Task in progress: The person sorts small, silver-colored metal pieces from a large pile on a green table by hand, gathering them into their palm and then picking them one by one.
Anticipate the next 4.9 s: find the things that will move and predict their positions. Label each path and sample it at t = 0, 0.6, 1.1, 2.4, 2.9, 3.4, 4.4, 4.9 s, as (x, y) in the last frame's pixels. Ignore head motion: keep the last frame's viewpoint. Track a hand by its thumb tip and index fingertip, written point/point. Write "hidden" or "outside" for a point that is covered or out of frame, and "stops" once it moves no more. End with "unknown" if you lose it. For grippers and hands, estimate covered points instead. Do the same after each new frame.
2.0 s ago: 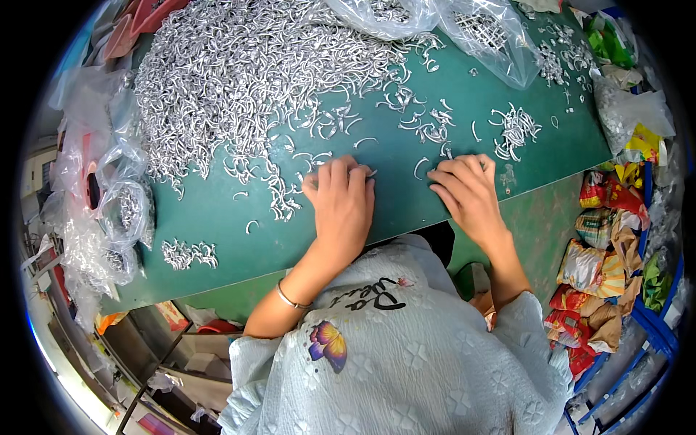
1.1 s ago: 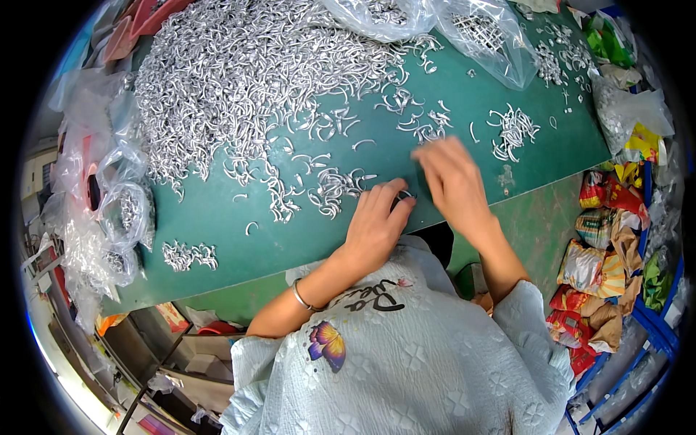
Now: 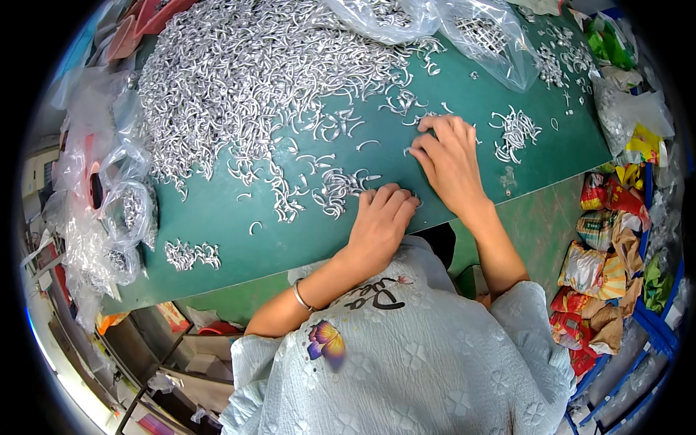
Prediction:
left hand: (407, 216)/(413, 204) (399, 226)/(413, 209) (396, 230)/(409, 213) (395, 221)/(407, 207) (396, 221)/(408, 208) (396, 222)/(408, 209) (402, 220)/(409, 204) (405, 220)/(415, 196)
right hand: (416, 152)/(421, 147) (384, 156)/(382, 145) (426, 164)/(430, 160) (494, 133)/(503, 122) (435, 129)/(439, 103) (444, 115)/(438, 98) (418, 187)/(412, 179) (446, 175)/(444, 168)

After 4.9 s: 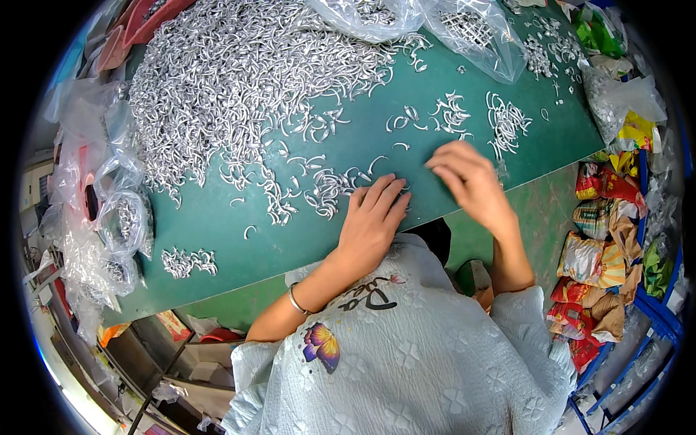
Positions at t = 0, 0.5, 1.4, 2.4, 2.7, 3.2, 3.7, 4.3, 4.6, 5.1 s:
left hand: (398, 218)/(408, 193) (394, 225)/(410, 206) (398, 221)/(410, 205) (395, 233)/(405, 211) (396, 232)/(408, 212) (390, 235)/(401, 215) (366, 243)/(375, 225) (369, 242)/(376, 224) (372, 240)/(379, 223) (375, 240)/(385, 220)
right hand: (438, 171)/(436, 164) (417, 184)/(411, 174) (489, 130)/(491, 129) (412, 174)/(415, 169) (417, 173)/(416, 162) (384, 166)/(379, 151) (364, 155)/(367, 151) (390, 143)/(392, 136) (396, 145)/(396, 138) (393, 136)/(393, 134)

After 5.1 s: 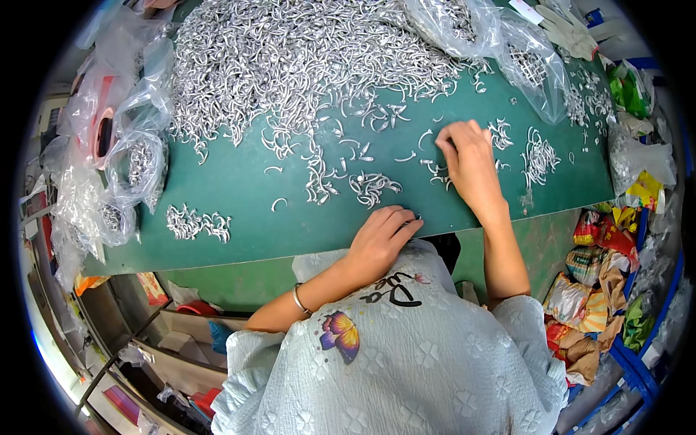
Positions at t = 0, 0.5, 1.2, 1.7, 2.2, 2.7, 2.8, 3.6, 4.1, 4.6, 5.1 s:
handful of curved silver metal pieces: hidden hidden hidden hidden (418, 218) (417, 219) (417, 217) (383, 256) (372, 265) (354, 230) (362, 234)
left hand: (402, 239)/(418, 221) (403, 235)/(418, 223) (411, 234)/(423, 223) (414, 231)/(426, 216) (416, 233)/(426, 209) (410, 227)/(417, 204) (404, 230)/(412, 210) (366, 221)/(390, 222) (374, 239)/(388, 256) (352, 207)/(367, 221) (363, 211)/(379, 224)
right hand: (442, 144)/(443, 142) (467, 143)/(468, 138) (435, 183)/(437, 178) (409, 165)/(412, 156) (515, 155)/(523, 149) (421, 234)/(420, 198) (419, 231)/(417, 195) (387, 260)/(373, 243) (399, 183)/(400, 166) (387, 186)/(390, 172) (408, 178)/(407, 171)

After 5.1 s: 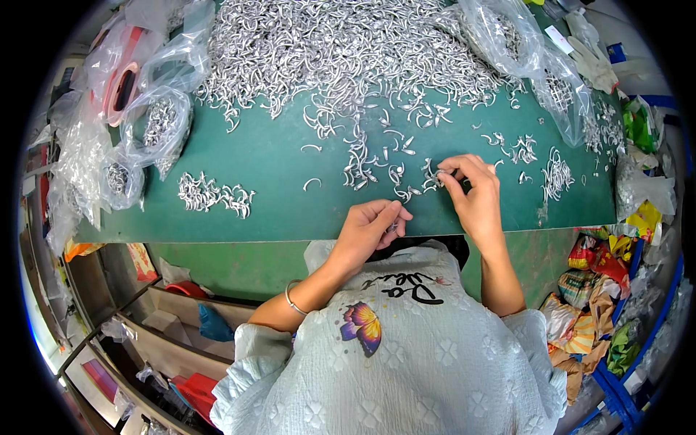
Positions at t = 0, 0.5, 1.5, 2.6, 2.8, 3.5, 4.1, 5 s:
handful of curved silver metal pieces: (391, 225) (394, 223) (388, 232) (388, 245) (384, 250) (370, 251) (366, 243) (360, 223)
left hand: (396, 202)/(409, 217) (397, 203)/(412, 203) (401, 213)/(419, 205) (401, 225)/(421, 228) (406, 232)/(421, 222) (391, 220)/(407, 235) (374, 210)/(390, 223) (343, 192)/(380, 183)
right hand: (441, 177)/(442, 170) (436, 171)/(442, 167) (435, 173)/(440, 164) (398, 186)/(397, 155) (414, 192)/(412, 164) (384, 170)/(388, 163) (383, 159)/(384, 152) (394, 170)/(399, 164)

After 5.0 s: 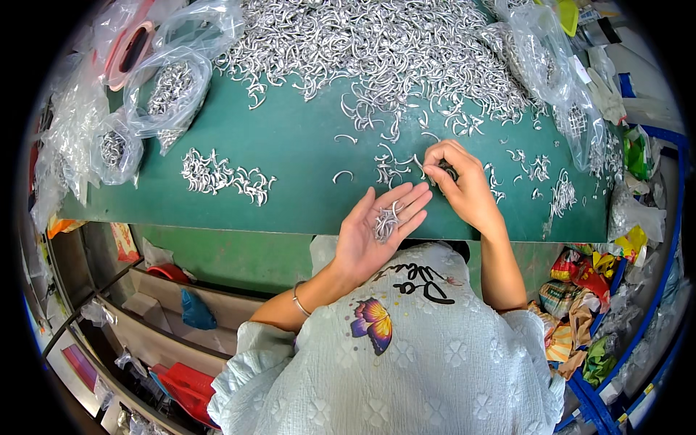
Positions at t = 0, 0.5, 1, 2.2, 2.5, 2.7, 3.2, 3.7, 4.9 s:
handful of curved silver metal pieces: (386, 222) (389, 235) (388, 231) (397, 235) stops
left hand: (371, 188)/(410, 184) (382, 199)/(407, 216) (379, 194)/(420, 200) (407, 211)/(427, 202) (408, 212)/(429, 206) (407, 213)/(428, 206) stops
right hand: (425, 173)/(431, 167) (404, 183)/(398, 160) (407, 184)/(398, 165) (437, 173)/(441, 167) (412, 152)/(414, 142) (409, 149)/(411, 144) (433, 151)/(435, 146) (434, 158)/(435, 156) (545, 184)/(550, 186)

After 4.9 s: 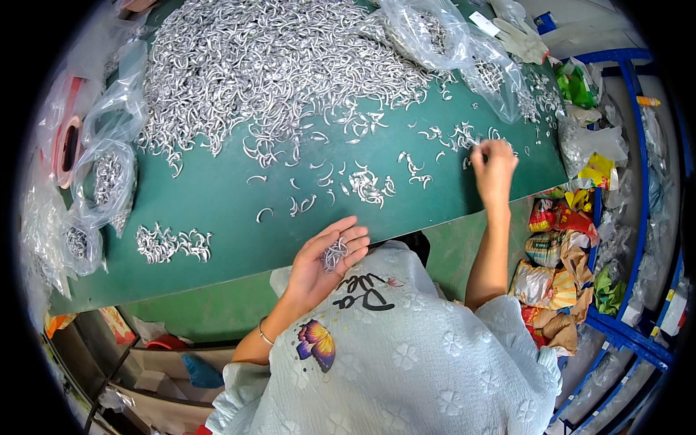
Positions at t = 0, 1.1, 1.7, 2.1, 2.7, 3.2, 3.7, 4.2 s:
handful of curved silver metal pieces: (334, 253) (334, 258) (329, 254) (332, 269) (328, 261) (329, 261) (330, 264) (338, 265)
left hand: (332, 232)/(353, 218) (328, 231)/(354, 220) (310, 217)/(330, 225) (333, 231)/(353, 240) (330, 230)/(343, 261) (334, 227)/(350, 249) (337, 230)/(341, 259) (341, 230)/(361, 235)
right hand: (476, 149)/(481, 149) (341, 181)/(341, 175) (337, 226)/(335, 214) (323, 223)/(306, 199) (312, 174)/(301, 168) (351, 148)/(348, 129) (371, 159)/(365, 153) (336, 144)/(335, 136)

